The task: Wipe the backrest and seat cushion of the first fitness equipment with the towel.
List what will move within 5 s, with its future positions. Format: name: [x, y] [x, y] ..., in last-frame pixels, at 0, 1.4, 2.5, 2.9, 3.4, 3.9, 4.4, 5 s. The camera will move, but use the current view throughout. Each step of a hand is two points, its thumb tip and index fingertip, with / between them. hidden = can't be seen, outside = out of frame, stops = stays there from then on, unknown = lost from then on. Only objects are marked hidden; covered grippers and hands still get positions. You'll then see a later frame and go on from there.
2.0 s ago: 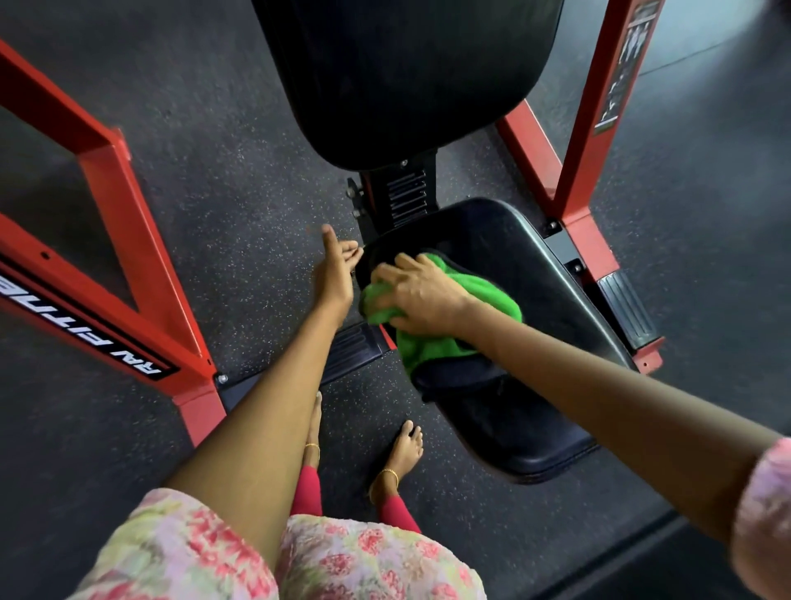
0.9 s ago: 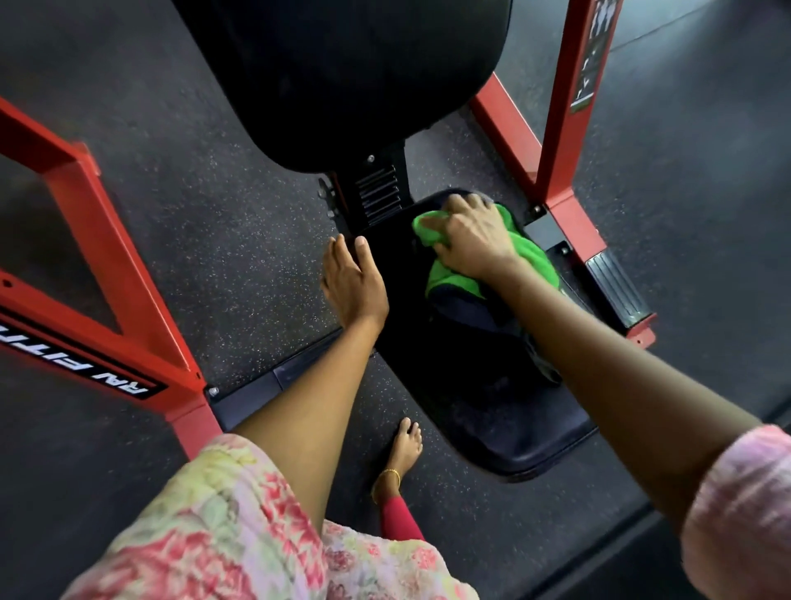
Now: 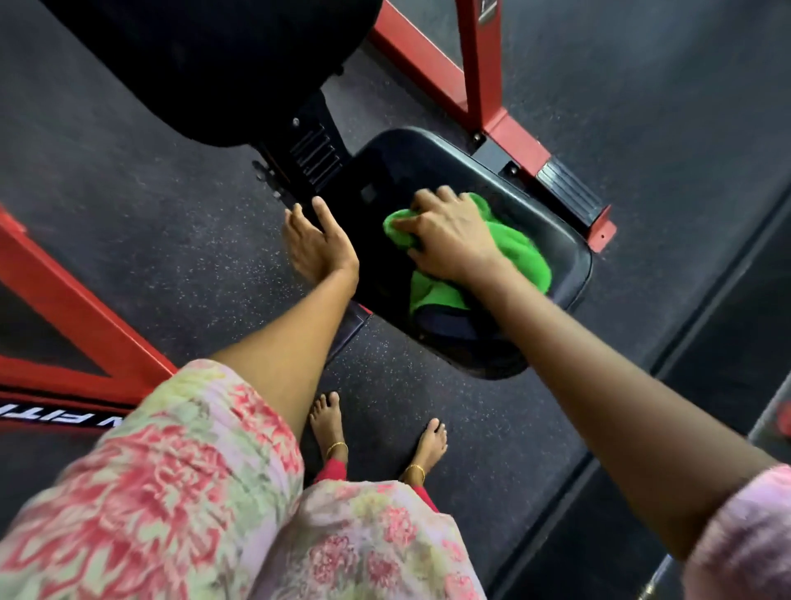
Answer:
green towel with dark backing: [463, 266] [549, 352] [604, 250] [584, 242] [562, 270] [596, 237] [598, 264] [525, 226]
left hand: [311, 203]/[291, 206] [401, 257]/[355, 257] [391, 264]/[359, 260] [391, 260]/[352, 253] [385, 279]/[345, 292] [466, 253]/[419, 252] [464, 174]/[433, 160] [446, 196]/[431, 179]
right hand: [409, 238]/[398, 215] [495, 336]/[467, 307] [552, 250]/[511, 237] [527, 258]/[488, 252] [523, 306]/[487, 302] [573, 221]/[530, 215] [573, 232]/[555, 199] [503, 186]/[478, 173]

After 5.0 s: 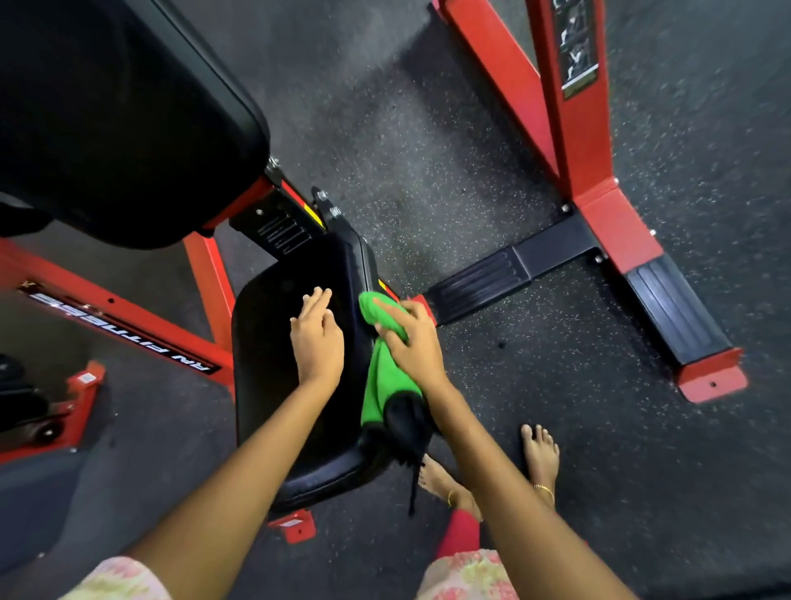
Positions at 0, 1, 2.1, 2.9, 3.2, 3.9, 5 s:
green towel with dark backing: [393, 371] [391, 327] [408, 483] [378, 491] [341, 490] [280, 481] [261, 341]
left hand: [321, 317]/[326, 293] [323, 318]/[326, 287] [306, 418]/[300, 388] [231, 479]/[246, 452] [211, 517]/[251, 466] [240, 516]/[258, 474] [206, 457]/[252, 433]
right hand: [375, 326]/[375, 299] [370, 287]/[374, 269] [378, 468]/[341, 444] [347, 504]/[324, 500] [329, 490]/[288, 505] [236, 485]/[230, 471] [228, 360]/[236, 361]

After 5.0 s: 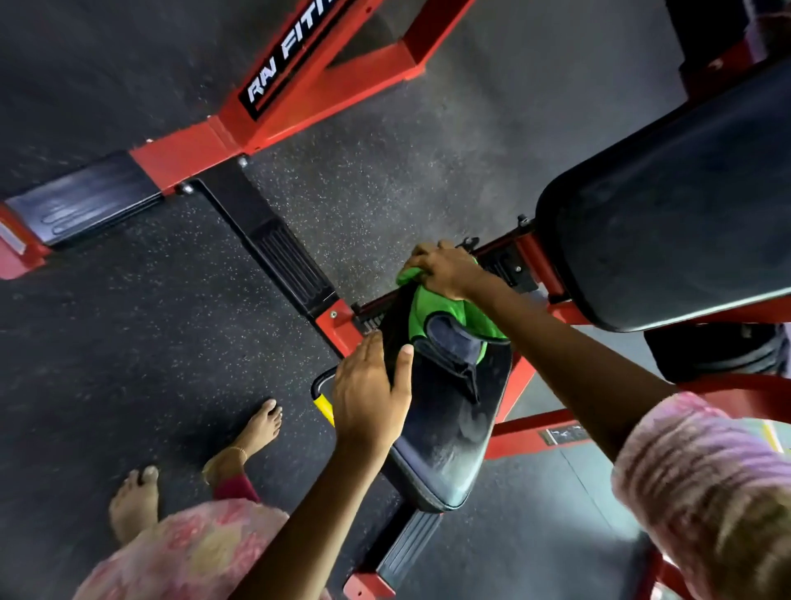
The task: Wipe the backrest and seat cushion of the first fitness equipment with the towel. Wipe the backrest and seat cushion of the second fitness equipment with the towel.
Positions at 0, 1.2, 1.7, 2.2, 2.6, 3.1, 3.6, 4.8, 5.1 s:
green towel with dark backing: [447, 315] [460, 377] [470, 417] [479, 351] [448, 329] [488, 352] [457, 431] outside outside
left hand: [408, 347]/[377, 339] [391, 348]/[384, 331] [435, 356]/[398, 315] [445, 355]/[396, 315] [442, 352]/[392, 315] [447, 354]/[396, 319] [422, 346]/[409, 331] outside outside
right hand: [417, 273]/[399, 267] [459, 333]/[465, 316] [479, 374]/[485, 356] [486, 307]/[491, 297] [432, 292]/[425, 265] [495, 322]/[501, 312] [474, 394]/[481, 378] outside outside

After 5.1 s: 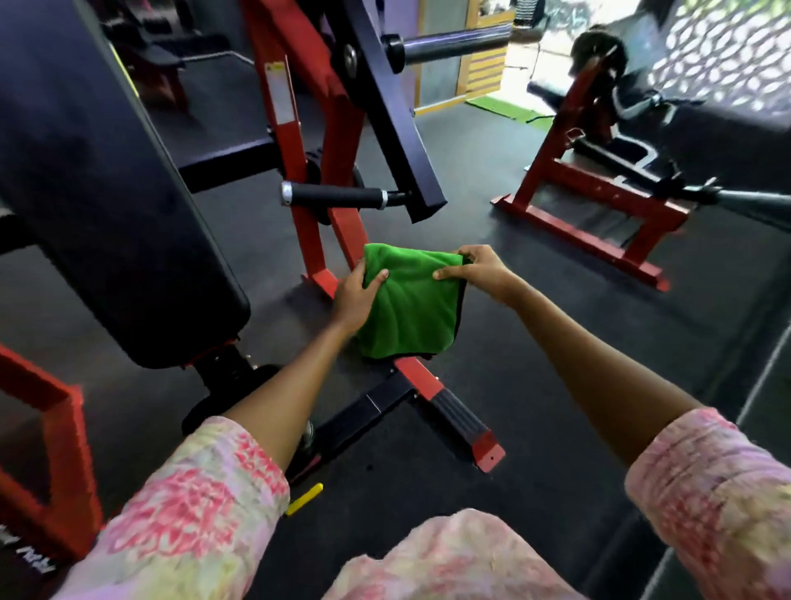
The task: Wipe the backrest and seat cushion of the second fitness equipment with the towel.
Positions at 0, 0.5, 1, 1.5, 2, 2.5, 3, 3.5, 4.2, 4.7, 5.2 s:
green towel with dark backing: [412, 301] [586, 258] [712, 255] [756, 204] outside outside outside outside outside [789, 58] [746, 49]
left hand: [390, 269]/[381, 262] [569, 219]/[561, 225] [689, 220]/[682, 213] [727, 177]/[730, 177] outside outside outside outside outside [779, 58]/[775, 54] [739, 49]/[736, 45]
right hand: [438, 278]/[457, 270] [622, 242]/[618, 243] [753, 239]/[751, 240] [789, 191]/[788, 193] outside outside outside outside outside outside [752, 42]/[749, 42]

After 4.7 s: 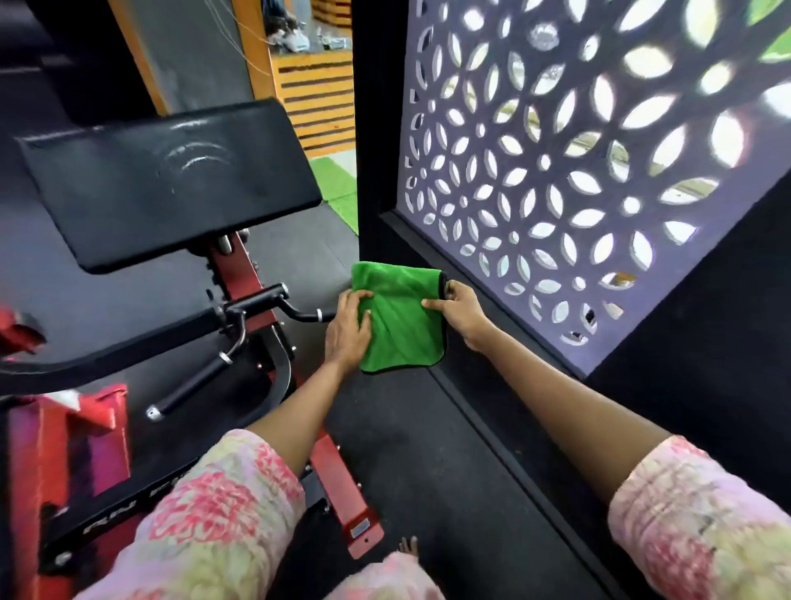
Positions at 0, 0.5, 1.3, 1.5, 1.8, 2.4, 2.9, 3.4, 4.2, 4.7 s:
green towel with dark backing: [399, 315] [375, 237] [259, 174] [225, 164] [187, 165] [116, 128] [116, 140] [81, 147] [92, 148] [93, 147]
left hand: [368, 313]/[369, 294] [349, 239]/[348, 225] [235, 187]/[226, 180] [206, 180]/[194, 173] [176, 176]/[151, 174] [114, 132]/[87, 135] [72, 157]/[31, 155] [50, 172]/[26, 175] [68, 207]/[44, 217] [72, 204]/[44, 217]
right hand: [423, 307]/[429, 296] [391, 221]/[393, 216] [247, 139]/[250, 138] [209, 126]/[204, 124] [160, 128]/[157, 128] [80, 93]/[75, 93] [91, 148]/[53, 134] [42, 144]/[10, 134] [54, 142]/[27, 134] [55, 152]/[25, 137]

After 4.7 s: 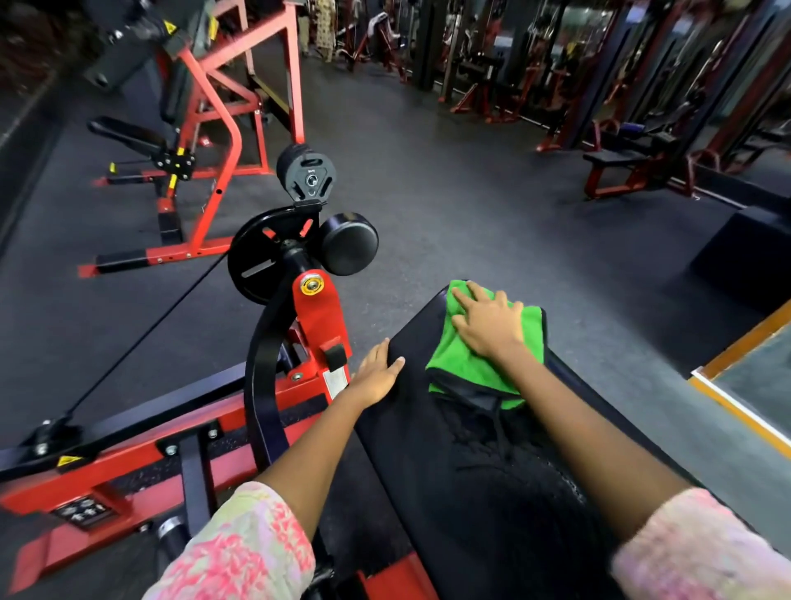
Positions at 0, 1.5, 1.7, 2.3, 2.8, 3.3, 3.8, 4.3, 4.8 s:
green towel with dark backing: [487, 346] [448, 378] [455, 384] [420, 389] [401, 411] [393, 426] [404, 447] [424, 449] [437, 438]
left hand: [401, 357]/[386, 339] [362, 374]/[363, 370] [351, 377]/[353, 379] [330, 372]/[352, 378] [325, 372]/[353, 378] [318, 375]/[351, 382] [319, 375]/[351, 382] [331, 374]/[356, 383] [341, 372]/[351, 378]
right hand: [442, 321]/[454, 289] [407, 362]/[398, 330] [418, 378]/[401, 349] [397, 386]/[395, 361] [376, 417]/[369, 389] [356, 422]/[343, 399] [383, 465]/[372, 444] [389, 456]/[375, 435] [406, 439]/[397, 414]

